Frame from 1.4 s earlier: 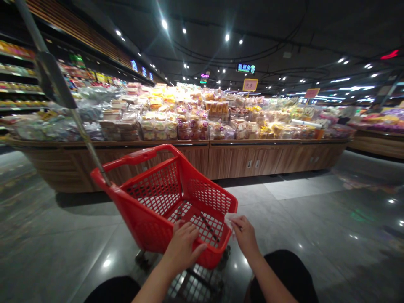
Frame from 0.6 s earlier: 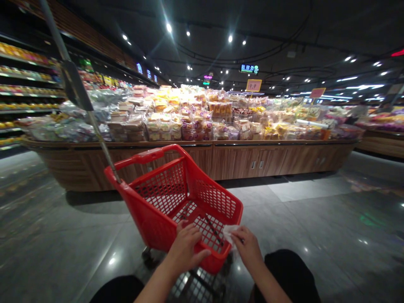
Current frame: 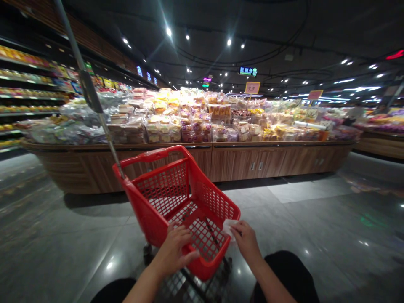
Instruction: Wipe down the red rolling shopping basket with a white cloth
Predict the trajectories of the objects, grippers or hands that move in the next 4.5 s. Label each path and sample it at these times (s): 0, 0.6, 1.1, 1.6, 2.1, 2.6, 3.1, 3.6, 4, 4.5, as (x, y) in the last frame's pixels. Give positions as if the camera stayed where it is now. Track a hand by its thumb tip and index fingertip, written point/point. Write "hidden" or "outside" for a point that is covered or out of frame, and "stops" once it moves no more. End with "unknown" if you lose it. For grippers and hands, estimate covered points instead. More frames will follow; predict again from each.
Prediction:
red rolling shopping basket: (181, 210) (181, 209) (178, 210) (177, 210) (177, 210) (178, 210) (177, 211) (177, 212) (174, 213) (172, 212)
white cloth: (229, 227) (223, 233) (226, 226) (227, 225) (221, 226) (219, 216) (214, 212) (210, 207) (210, 227) (202, 232)
left hand: (200, 255)/(191, 251) (215, 247)/(212, 244) (213, 254)/(207, 262) (210, 257)/(204, 266) (199, 261)/(193, 268) (194, 261)/(187, 271) (191, 264)/(182, 274) (185, 269)/(178, 277) (181, 262)/(174, 272) (199, 255)/(195, 259)
right hand: (233, 228)/(229, 229) (227, 234)/(222, 236) (230, 226)/(225, 227) (232, 223)/(226, 222) (226, 222)/(221, 222) (224, 222)/(222, 222) (220, 217)/(215, 218) (215, 210)/(212, 211) (215, 233)/(213, 236) (206, 236)/(202, 239)

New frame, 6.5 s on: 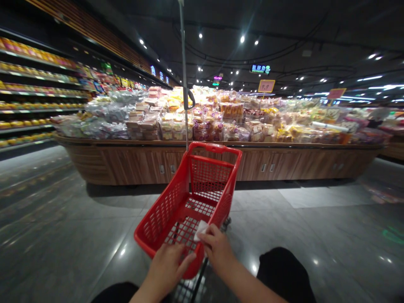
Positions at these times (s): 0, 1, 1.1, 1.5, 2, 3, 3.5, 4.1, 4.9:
red rolling shopping basket: (193, 206) (195, 205) (194, 205) (192, 207) (191, 211) (188, 209) (189, 210) (184, 211) (185, 212)
white cloth: (201, 231) (210, 215) (215, 207) (207, 214) (213, 208) (212, 205) (223, 194) (228, 192) (246, 182)
left hand: (193, 255)/(188, 258) (192, 243)/(186, 252) (191, 243)/(185, 253) (184, 246)/(178, 259) (175, 251)/(169, 267) (190, 223)/(187, 224) (195, 222)/(190, 227) (187, 225)/(184, 230) (182, 223)/(177, 231)
right hand: (203, 241)/(195, 240) (214, 222)/(205, 217) (218, 215)/(209, 211) (211, 220)/(203, 216) (217, 215)/(208, 211) (211, 216)/(203, 212) (223, 204)/(215, 199) (229, 199)/(221, 195) (244, 187)/(240, 184)

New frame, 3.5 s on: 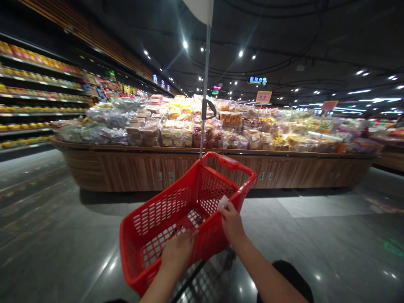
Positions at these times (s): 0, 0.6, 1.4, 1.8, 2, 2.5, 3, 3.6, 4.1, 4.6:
white cloth: (223, 203) (228, 200) (246, 191) (250, 189) (241, 198) (244, 196) (251, 193) (240, 196) (241, 197) (239, 202)
left hand: (194, 232)/(188, 238) (186, 236)/(182, 241) (181, 233)/(176, 242) (178, 232)/(175, 239) (179, 232)/(173, 240) (222, 208)/(216, 214) (218, 210)/(213, 216) (214, 211)/(210, 218) stops
right hand: (223, 214)/(215, 208) (229, 209)/(221, 204) (245, 196)/(240, 192) (249, 195)/(245, 190) (243, 206)/(238, 200) (249, 203)/(243, 201) (253, 203)/(249, 201) (249, 195)/(241, 196) (239, 193)/(236, 198) unknown

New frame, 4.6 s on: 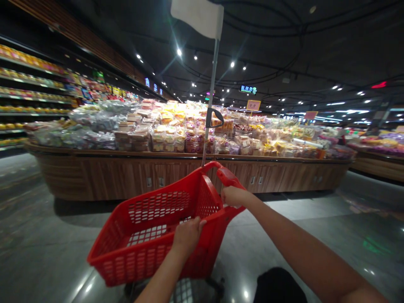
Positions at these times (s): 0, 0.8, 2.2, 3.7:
white cloth: (229, 208) (225, 217) (231, 209) (231, 226)
left hand: (203, 220)/(198, 227) (201, 221)/(196, 227) (212, 218)/(208, 214) (214, 221)/(208, 223)

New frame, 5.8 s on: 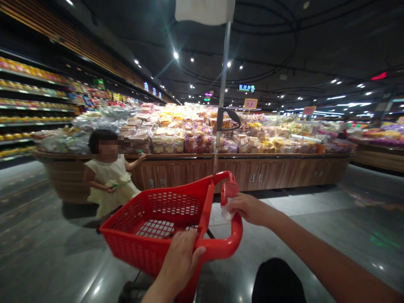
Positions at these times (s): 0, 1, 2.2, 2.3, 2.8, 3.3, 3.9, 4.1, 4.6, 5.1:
red rolling shopping basket: (174, 227) (176, 229) (184, 232) (185, 233) (184, 231) (183, 230) (176, 223) (172, 222) (167, 221) (166, 218)
white cloth: (227, 210) (225, 210) (239, 207) (237, 211) (234, 210) (232, 205) (193, 208) (171, 223) (164, 220) (177, 207)
left hand: (203, 248)/(199, 238) (208, 261)/(198, 238) (196, 287)/(189, 260) (194, 288)/(187, 257) (171, 299)/(173, 256) (156, 294)/(164, 257) (184, 249)/(175, 248) (173, 249)/(165, 245) (163, 249)/(153, 252) (156, 246)/(147, 249)
right hand: (237, 211)/(233, 220) (235, 213)/(233, 226) (251, 213)/(241, 206) (249, 217)/(239, 210) (245, 217)/(235, 210) (243, 211)/(233, 203) (204, 206)/(196, 213) (184, 211)/(177, 221) (182, 208)/(175, 218) (189, 203)/(184, 212)

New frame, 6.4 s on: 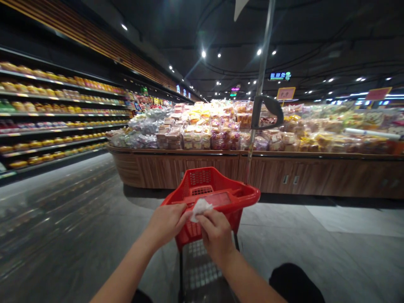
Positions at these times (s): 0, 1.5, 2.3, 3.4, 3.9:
white cloth: (201, 210) (236, 201) (248, 202) (248, 209) (226, 200)
left hand: (192, 210)/(186, 215) (227, 212)/(215, 192) (220, 213)/(211, 193) (211, 202)/(209, 191) (219, 210)/(209, 190)
right hand: (200, 223)/(196, 218) (232, 198)/(234, 203) (252, 206)/(246, 206) (257, 218)/(249, 219) (232, 200)/(228, 202)

